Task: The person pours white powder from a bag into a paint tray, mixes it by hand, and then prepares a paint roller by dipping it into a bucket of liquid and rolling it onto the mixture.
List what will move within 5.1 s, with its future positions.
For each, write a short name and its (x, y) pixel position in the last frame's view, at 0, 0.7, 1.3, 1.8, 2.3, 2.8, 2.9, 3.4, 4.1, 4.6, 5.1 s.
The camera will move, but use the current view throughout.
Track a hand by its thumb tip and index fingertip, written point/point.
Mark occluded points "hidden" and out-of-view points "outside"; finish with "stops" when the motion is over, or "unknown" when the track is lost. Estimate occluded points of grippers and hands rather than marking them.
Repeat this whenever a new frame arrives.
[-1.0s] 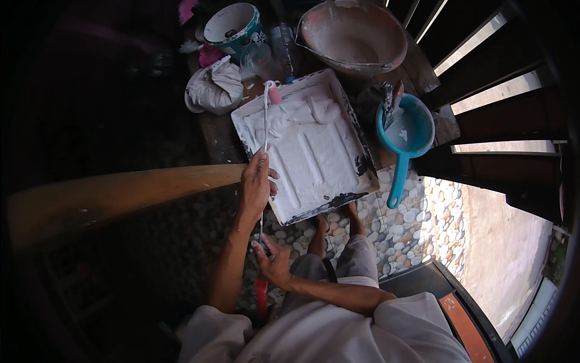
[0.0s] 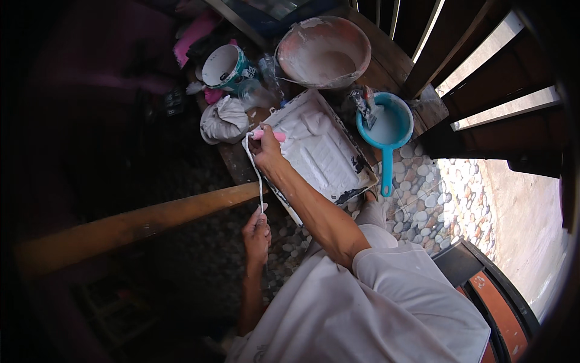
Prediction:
pink paint roller with long metal handle: (261, 189) (259, 188) (265, 181) (259, 180) (259, 184) (235, 181) (220, 185) (229, 180) (250, 181) (254, 186) (255, 199)
left hand: (264, 216)/(266, 206) (263, 215)/(265, 206) (268, 209)/(269, 199) (264, 205)/(264, 195) (264, 209)/(266, 202) (246, 211)/(248, 203) (233, 208)/(235, 200) (236, 211)/(239, 203) (252, 211)/(256, 198) (258, 216)/(261, 204) (261, 227)/(265, 216)
right hand: (262, 122)/(256, 130) (271, 126)/(262, 130) (285, 120)/(261, 124) (252, 115)/(241, 129) (253, 123)/(248, 131) (290, 127)/(275, 132) (298, 130)/(281, 137) (281, 127)/(283, 128) (336, 135)/(334, 126) (387, 118)/(396, 114) (386, 129)/(385, 124)

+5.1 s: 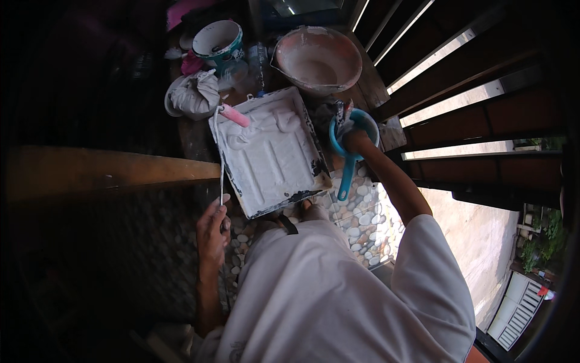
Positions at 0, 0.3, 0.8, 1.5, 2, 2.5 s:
pink paint roller with long metal handle: (222, 176) (222, 178) (231, 183) (241, 182) (258, 175) (264, 176)
left hand: (224, 208)/(228, 197) (222, 207)/(228, 198) (219, 209)/(235, 204) (227, 213)/(242, 207) (247, 209)/(255, 202) (254, 214)/(261, 206)
right hand: (349, 143)/(348, 139) (353, 136)/(351, 137) (347, 136)/(349, 134) (355, 137)/(356, 135) (359, 127)/(360, 128) (348, 131)/(350, 130)

